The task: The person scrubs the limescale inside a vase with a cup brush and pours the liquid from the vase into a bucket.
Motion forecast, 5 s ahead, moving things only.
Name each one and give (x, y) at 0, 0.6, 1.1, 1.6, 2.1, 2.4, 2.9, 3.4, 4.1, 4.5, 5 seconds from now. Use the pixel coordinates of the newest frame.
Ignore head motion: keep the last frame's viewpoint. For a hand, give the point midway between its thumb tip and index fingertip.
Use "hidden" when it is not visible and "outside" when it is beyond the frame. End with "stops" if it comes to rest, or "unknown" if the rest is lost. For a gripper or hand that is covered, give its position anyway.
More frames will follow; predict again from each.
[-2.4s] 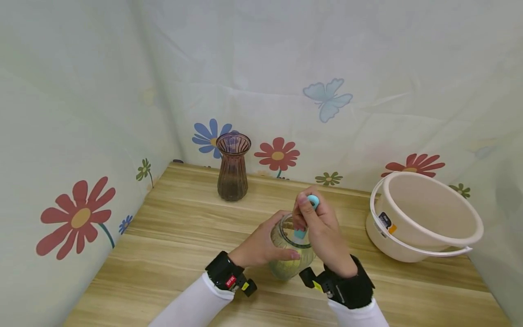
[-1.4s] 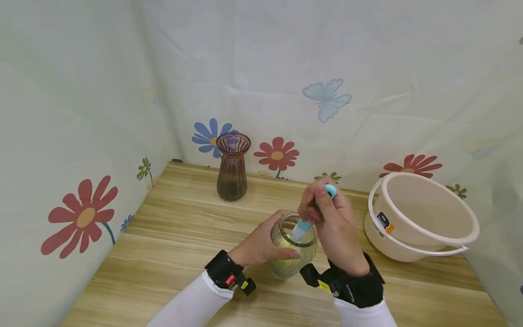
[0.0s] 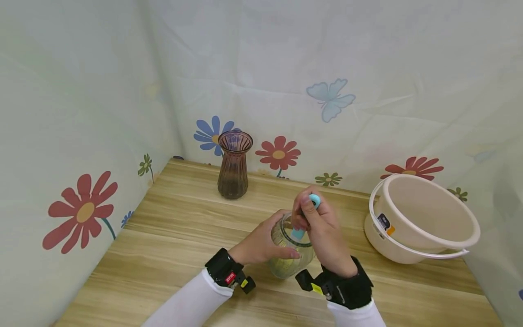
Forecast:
cup brush with yellow sponge and teal handle: (299, 233) (298, 230) (306, 222) (314, 215) (301, 225) (297, 230) (295, 229) (309, 221) (319, 215) (302, 224) (298, 227)
right hand: (302, 203) (303, 202) (322, 193) (337, 186) (314, 195) (302, 202) (300, 201) (326, 192) (344, 186) (315, 195) (304, 198)

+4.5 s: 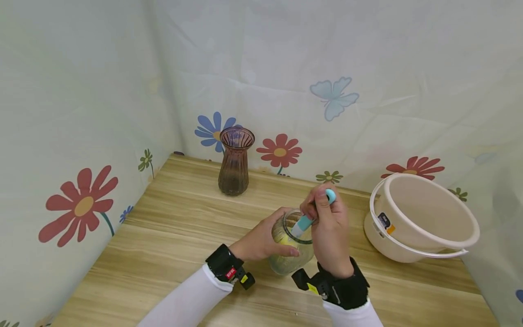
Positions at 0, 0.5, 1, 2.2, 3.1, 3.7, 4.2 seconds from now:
cup brush with yellow sponge and teal handle: (304, 223) (299, 225) (311, 220) (314, 216) (311, 223) (326, 217) (318, 219)
right hand: (317, 194) (306, 197) (326, 191) (329, 186) (320, 194) (345, 188) (330, 190)

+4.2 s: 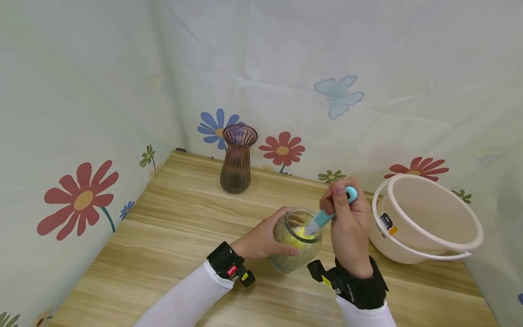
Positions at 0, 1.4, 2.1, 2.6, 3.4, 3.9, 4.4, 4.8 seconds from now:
cup brush with yellow sponge and teal handle: (322, 218) (316, 214) (345, 212) (378, 224) (420, 241) (389, 230) (369, 218) (364, 216)
right hand: (334, 189) (331, 185) (387, 186) unknown

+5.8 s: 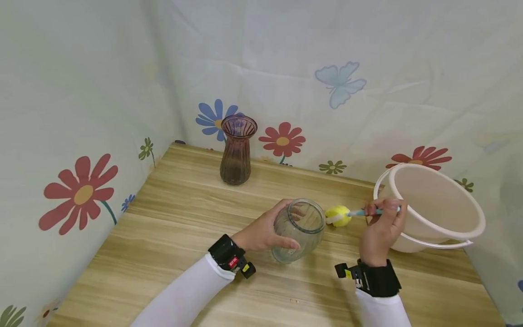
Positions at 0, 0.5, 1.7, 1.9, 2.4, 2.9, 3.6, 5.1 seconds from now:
clear ribbed glass vase: (297, 232) (297, 232) (298, 231) (298, 232) (298, 231) (299, 227) (300, 218) (303, 220)
cup brush with yellow sponge and teal handle: (363, 213) (360, 229) (345, 232) (344, 233) (344, 236) (347, 235) (352, 236) (352, 236)
left hand: (305, 220) (304, 221) (304, 221) (303, 221) (305, 221) (305, 218) (302, 208) (302, 217)
right hand: (387, 202) (391, 233) (361, 259) (358, 263) (358, 268) (358, 268) (352, 249) (307, 220)

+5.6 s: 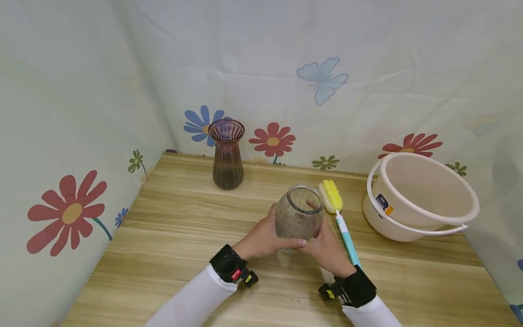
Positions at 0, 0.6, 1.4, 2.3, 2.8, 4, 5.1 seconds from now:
clear ribbed glass vase: (299, 217) (317, 209) (384, 188) (400, 183) (407, 184) (381, 187) (297, 209)
left hand: (300, 215) (313, 217) (347, 206) (383, 180) (398, 173) (347, 204) (294, 213)
right hand: (302, 218) (316, 209) (388, 185) (411, 182) (414, 183) (386, 183) (302, 210)

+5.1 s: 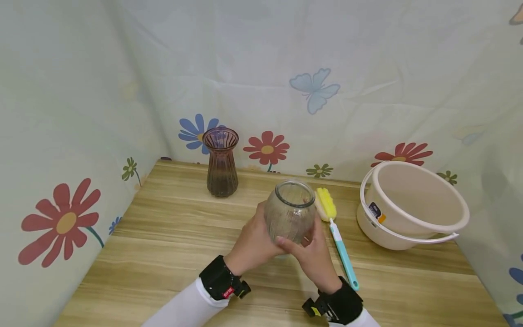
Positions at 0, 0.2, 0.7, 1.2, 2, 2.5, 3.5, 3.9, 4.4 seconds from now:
clear ribbed glass vase: (290, 216) (277, 217) (232, 205) (189, 195) (169, 193) stops
left hand: (287, 220) (276, 220) (237, 208) (198, 199) (177, 197) (175, 192) (223, 181) (222, 171) (222, 165)
right hand: (294, 217) (284, 217) (258, 218) (244, 225) (227, 227) (227, 228) (246, 230) (245, 240) (245, 242)

